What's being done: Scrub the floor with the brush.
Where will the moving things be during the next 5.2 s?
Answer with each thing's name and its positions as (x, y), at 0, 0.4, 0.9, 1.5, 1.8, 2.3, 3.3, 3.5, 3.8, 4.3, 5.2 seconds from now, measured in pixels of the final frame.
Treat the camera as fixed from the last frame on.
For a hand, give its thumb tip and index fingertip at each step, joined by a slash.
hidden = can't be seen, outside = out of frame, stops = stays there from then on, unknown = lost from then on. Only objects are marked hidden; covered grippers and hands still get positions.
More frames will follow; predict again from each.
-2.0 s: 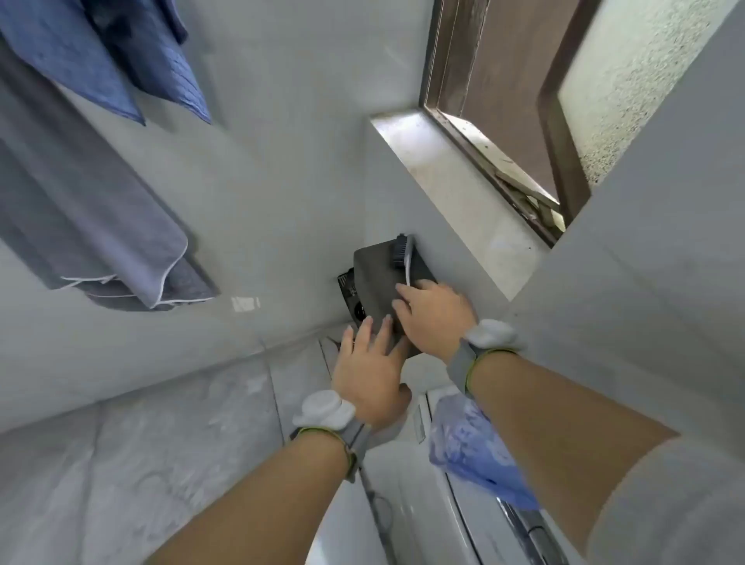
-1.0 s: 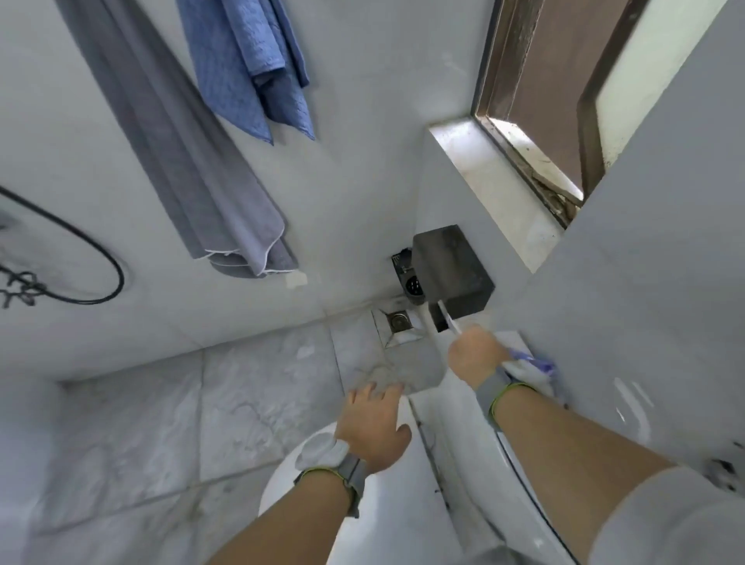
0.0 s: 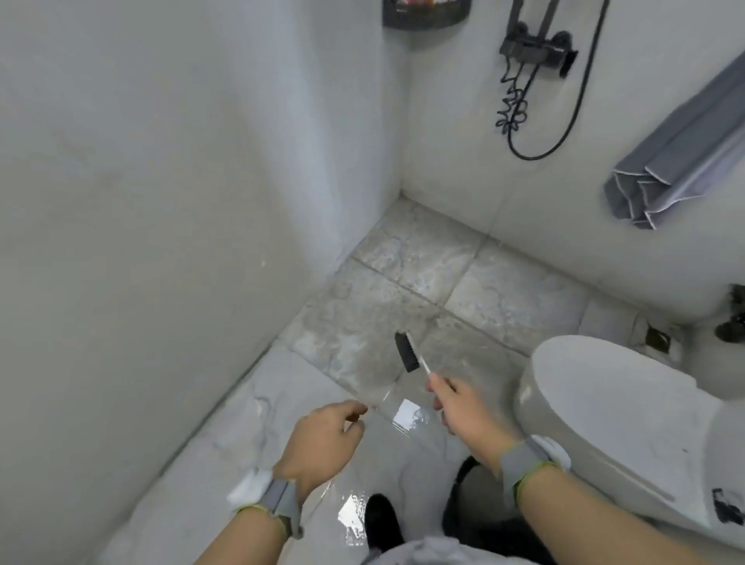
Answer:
white scrub brush with black bristles: (414, 359) (359, 342) (320, 284) (313, 287) (331, 318) (340, 355) (333, 376) (305, 354) (303, 355) (286, 341) (310, 312)
left hand: (359, 421)/(366, 407) (319, 393)/(316, 372) (280, 323)/(280, 314) (277, 314)/(283, 312) (302, 333)/(306, 333) (307, 348)/(308, 345) (284, 367)/(282, 359) (283, 369)/(280, 356) (278, 371)/(280, 361) (276, 373)/(279, 362) (283, 367)/(282, 358)
right hand: (432, 374)/(426, 392) (377, 357)/(372, 371) (333, 301)/(333, 307) (318, 296)/(312, 311) (334, 325)/(331, 338) (343, 360)/(350, 362) (337, 379)/(346, 384) (308, 358)/(319, 365) (310, 360)/(320, 365) (292, 343)/(303, 344) (315, 318)/(319, 317)

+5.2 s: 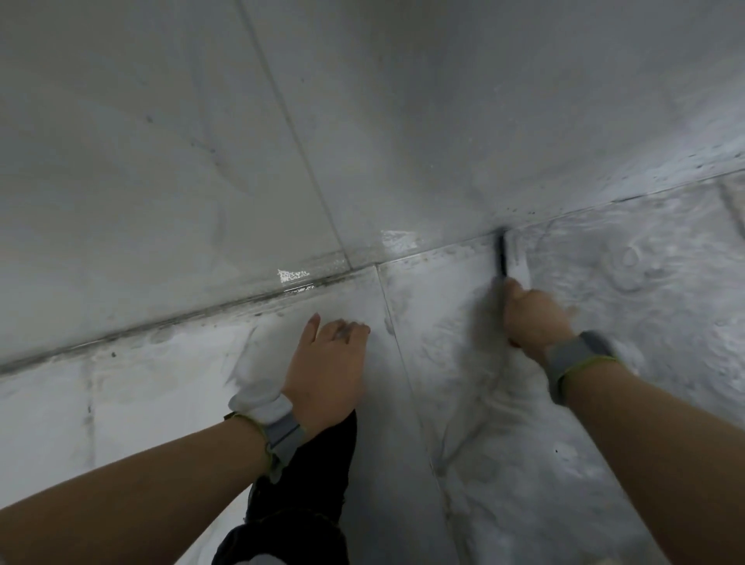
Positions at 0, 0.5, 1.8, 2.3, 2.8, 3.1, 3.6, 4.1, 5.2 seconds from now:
white scrub brush with black bristles: (513, 263) (543, 252) (576, 310) (492, 356) (477, 396) (584, 369) (512, 426) (524, 558) (453, 289)
left hand: (347, 366)/(360, 329) (342, 371)/(351, 344) (366, 381)/(354, 348) (365, 379)/(356, 345) (353, 392)/(343, 364) (355, 383)/(344, 359) (366, 377)/(350, 353) (362, 375)/(359, 340) (357, 367)/(360, 339)
right hand: (517, 291)/(519, 292) (555, 275)/(555, 289) (582, 329)/(588, 367) (509, 375)/(526, 398) (493, 416)/(511, 431) (579, 392)/(579, 430) (548, 447)/(575, 468) (557, 551)/(582, 534) (464, 316)/(484, 329)

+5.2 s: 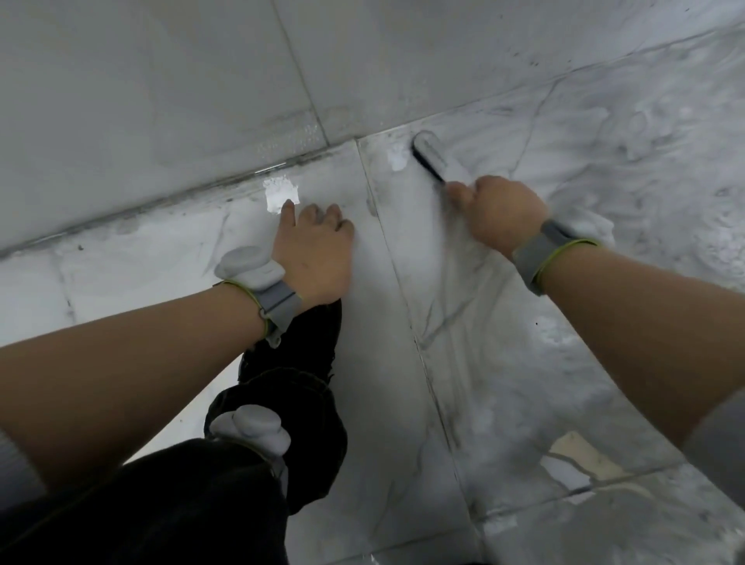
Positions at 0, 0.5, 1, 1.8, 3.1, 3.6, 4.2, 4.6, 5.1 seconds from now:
white scrub brush with black bristles: (441, 163) (494, 282) (474, 277) (546, 250) (702, 301) (694, 333) (556, 332) (551, 296) (631, 233)
left hand: (337, 247)/(341, 223) (339, 252)/(344, 219) (343, 255)/(332, 240) (415, 281)/(428, 230) (422, 269)/(429, 238) (423, 274)/(420, 251) (438, 290)/(460, 255) (431, 277)/(438, 267) (363, 234)/(368, 204)
right hand: (452, 191)/(473, 208) (512, 302)/(544, 311) (488, 297)/(508, 309) (559, 272)/(569, 302) (692, 317)/(678, 358) (686, 353)/(683, 388) (579, 354)/(586, 369) (562, 315)/(567, 331) (631, 260)/(663, 231)

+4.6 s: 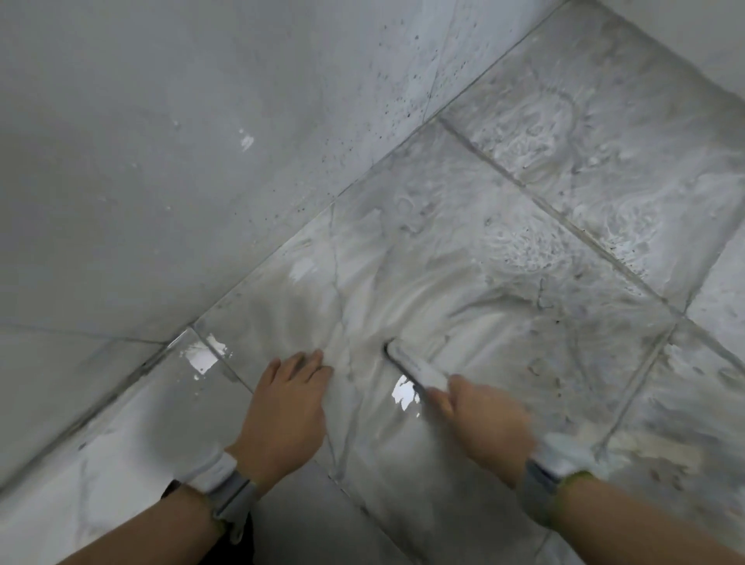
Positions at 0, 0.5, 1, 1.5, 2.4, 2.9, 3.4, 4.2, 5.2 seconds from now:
white scrub brush with black bristles: (418, 368) (443, 287) (366, 315) (293, 391) (452, 225) (393, 222) (285, 301) (367, 202) (294, 254)
left hand: (306, 415)/(317, 393) (229, 408)/(228, 373) (214, 412)/(213, 377) (211, 405)/(207, 376) (203, 405)/(207, 375) (202, 407)/(203, 369) (209, 401)/(216, 378) (208, 417)/(212, 388) (157, 431)/(166, 397)
right hand: (429, 383)/(449, 387) (454, 309)/(463, 275) (388, 340)/(380, 300) (324, 407)/(303, 367) (450, 250)/(461, 226) (404, 251)/(405, 224) (316, 315)/(297, 285) (390, 217)/(384, 194) (282, 280)/(312, 260)

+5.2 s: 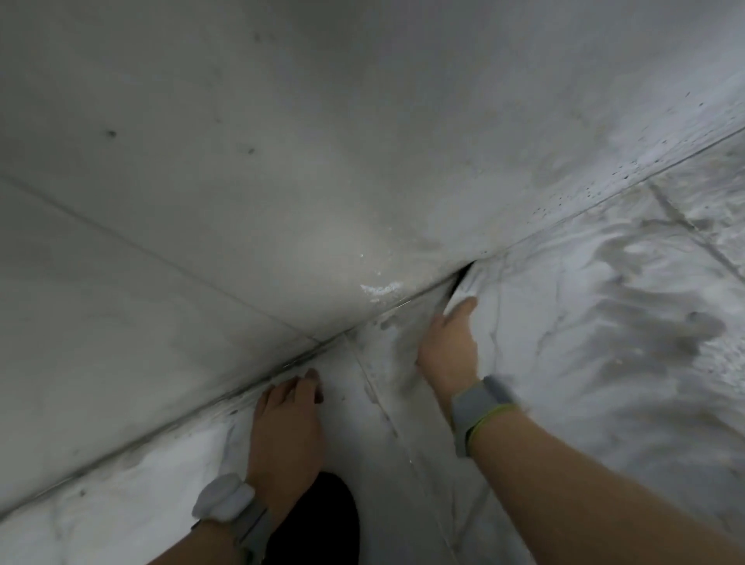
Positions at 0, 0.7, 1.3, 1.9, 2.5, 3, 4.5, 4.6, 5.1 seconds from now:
white scrub brush with black bristles: (462, 292) (584, 230) (573, 399) outside outside outside outside outside outside
left hand: (300, 427)/(308, 394) (408, 393)/(424, 355) (479, 393)/(483, 361) (512, 433)/(545, 323) (516, 431)/(548, 329) (518, 434)/(550, 330) (520, 441)/(552, 328) stops
right hand: (446, 317)/(476, 303) (571, 263)/(589, 254) (582, 449)/(602, 403) outside outside outside outside outside outside

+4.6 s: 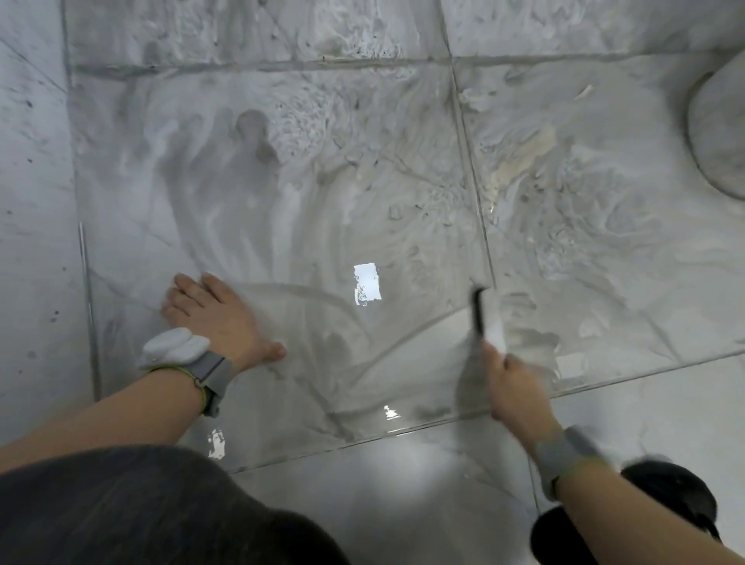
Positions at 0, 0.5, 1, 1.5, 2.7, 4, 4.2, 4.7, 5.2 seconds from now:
white scrub brush with black bristles: (489, 320) (461, 322) (503, 283) (494, 242) (466, 180) (482, 230) (480, 188) (451, 235) (381, 390)
right hand: (481, 347)/(489, 376) (476, 338)/(494, 372) (494, 304)/(501, 339) (492, 258)/(497, 295) (470, 198)/(481, 238) (495, 235)/(524, 251) (489, 203)/(513, 232) (465, 250)/(498, 273) (399, 392)/(426, 379)

